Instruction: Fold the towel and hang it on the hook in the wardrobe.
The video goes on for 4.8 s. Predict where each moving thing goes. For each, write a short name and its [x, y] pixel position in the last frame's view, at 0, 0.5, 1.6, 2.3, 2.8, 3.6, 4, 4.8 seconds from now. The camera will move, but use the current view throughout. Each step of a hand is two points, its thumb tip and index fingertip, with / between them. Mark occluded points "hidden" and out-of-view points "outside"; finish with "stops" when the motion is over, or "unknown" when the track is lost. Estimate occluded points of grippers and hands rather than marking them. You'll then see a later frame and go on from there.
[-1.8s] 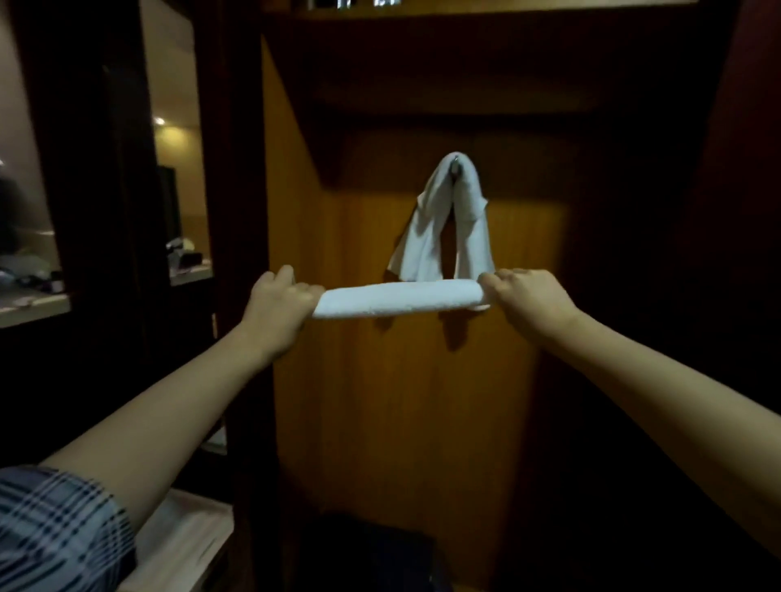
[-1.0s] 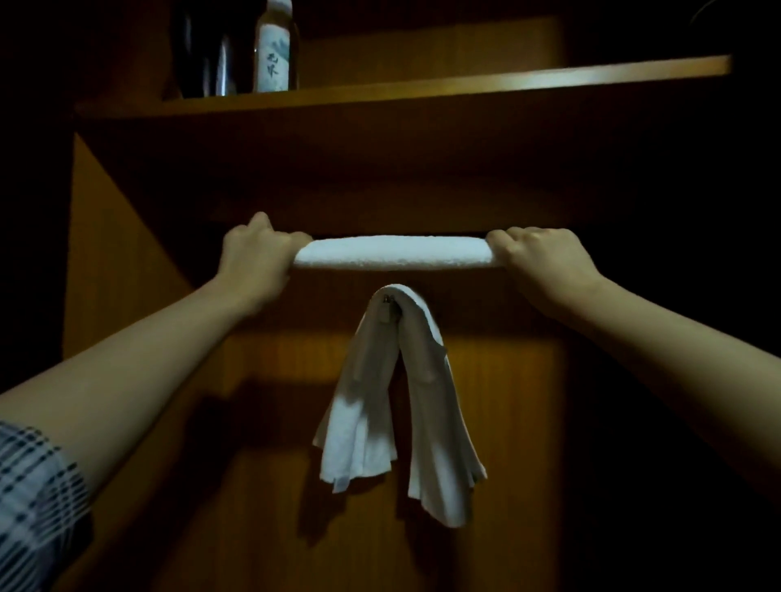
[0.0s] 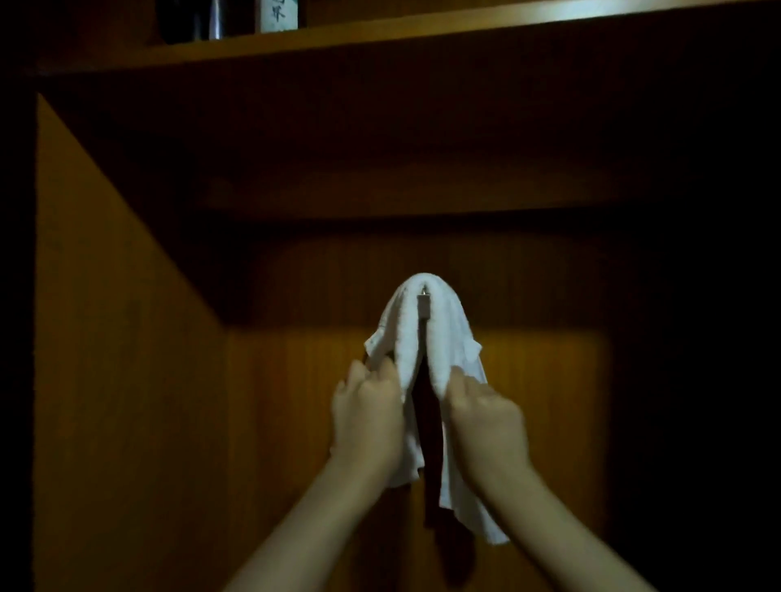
right hand: [457, 400]/[450, 399] [439, 407]/[436, 380] unknown

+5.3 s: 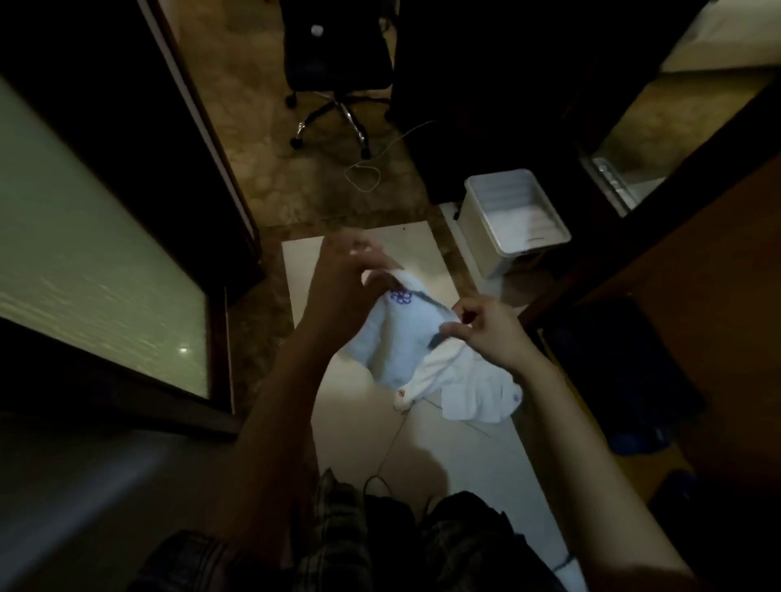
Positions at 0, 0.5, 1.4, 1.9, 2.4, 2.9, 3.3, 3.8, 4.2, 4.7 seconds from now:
small white towel with blue flower: [400, 332] [489, 471] [548, 529] [566, 581] outside outside outside outside outside outside
left hand: [399, 269]/[390, 270] [462, 375]/[438, 381] [613, 418]/[592, 432] [607, 426]/[597, 459] [609, 454]/[616, 470] [700, 568]/outside outside outside outside outside/[724, 589]
right hand: [440, 326]/[454, 328] [580, 432]/[582, 452] [544, 525]/[592, 457] [605, 551]/[601, 545] [734, 554]/[690, 539] outside outside outside outside outside

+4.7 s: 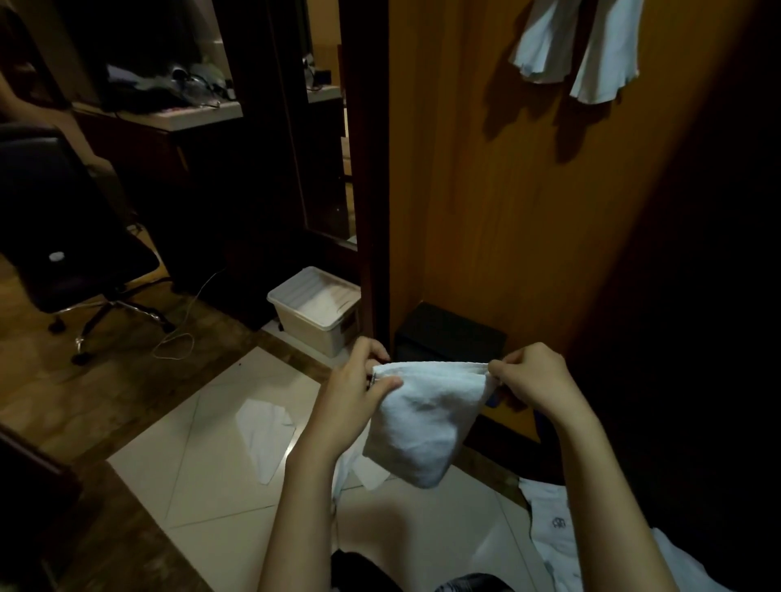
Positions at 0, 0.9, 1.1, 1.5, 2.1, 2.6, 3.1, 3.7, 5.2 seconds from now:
small white towel with blue flower: [425, 415] [416, 395] [402, 398] [395, 402] [373, 409] [394, 412] [401, 395] [403, 403] [359, 376]
left hand: [402, 377]/[393, 356] [368, 359]/[381, 352] [352, 351]/[361, 343] [357, 353]/[361, 340] [368, 344]/[372, 333] [379, 345]/[378, 329] [388, 325]/[398, 307] [393, 334]/[400, 318] [319, 317]/[317, 316]
right hand: [490, 365]/[490, 386] [460, 343]/[468, 344] [449, 347]/[456, 348] [448, 347]/[456, 350] [411, 396]/[385, 380] [411, 374]/[420, 361] [409, 336]/[427, 331] [414, 341]/[422, 303] [402, 408]/[391, 425]

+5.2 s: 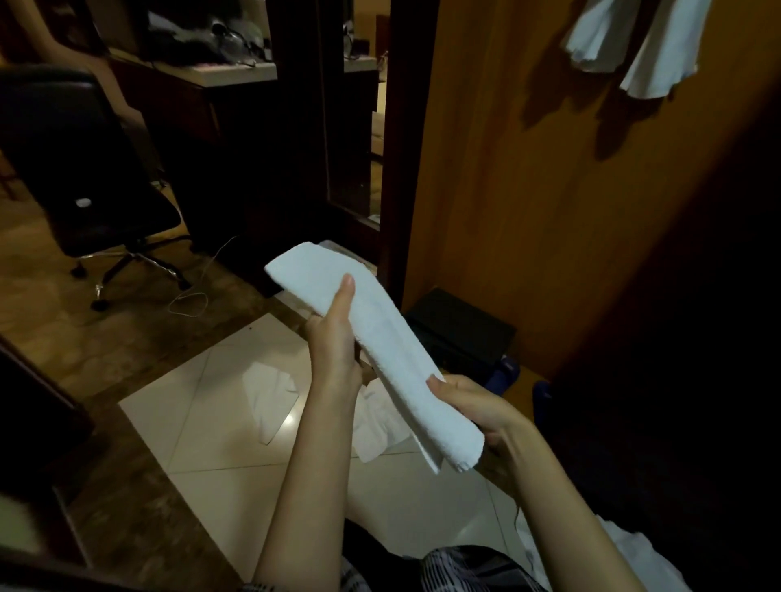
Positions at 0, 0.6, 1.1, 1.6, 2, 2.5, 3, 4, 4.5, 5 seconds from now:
small white towel with blue flower: [381, 342] [381, 332] [362, 327] [374, 331] [371, 335] [364, 327] [358, 299] [345, 308] [414, 346] [443, 390]
left hand: [350, 279]/[345, 279] [328, 293]/[322, 298] [329, 291]/[319, 295] [349, 287]/[347, 291] [347, 285]/[348, 293] [320, 288]/[318, 293] [328, 267]/[318, 265] [288, 276]/[284, 282] [353, 343]/[368, 379] [467, 354]/[465, 305]
right hand: [419, 377]/[406, 393] [460, 359]/[453, 360] [443, 381]/[433, 378] [443, 399]/[438, 408] [438, 403]/[446, 413] [460, 382]/[445, 362] [419, 393]/[394, 386] [453, 353]/[418, 341] [458, 334]/[451, 328] [458, 342]/[447, 332]

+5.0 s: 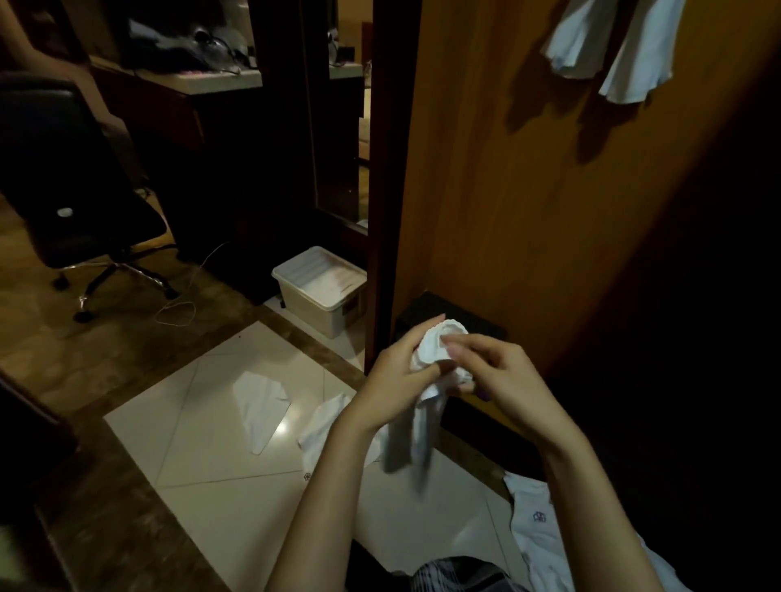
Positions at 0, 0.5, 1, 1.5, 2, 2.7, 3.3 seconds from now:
small white towel with blue flower: [430, 397] [406, 405] [422, 405] [409, 406] [395, 417] [427, 387] [417, 345]
left hand: [453, 360]/[450, 311] [396, 334]/[386, 317] [387, 335]/[396, 327] [392, 333]/[397, 324] [408, 334]/[415, 324] [442, 335]/[437, 294] [445, 326]/[434, 303]
right hand: [444, 348]/[433, 338] [459, 375]/[465, 344] [479, 362]/[487, 362] [456, 408]/[427, 389] [434, 417]/[423, 421] [429, 322]/[444, 291] [426, 264]/[427, 255]

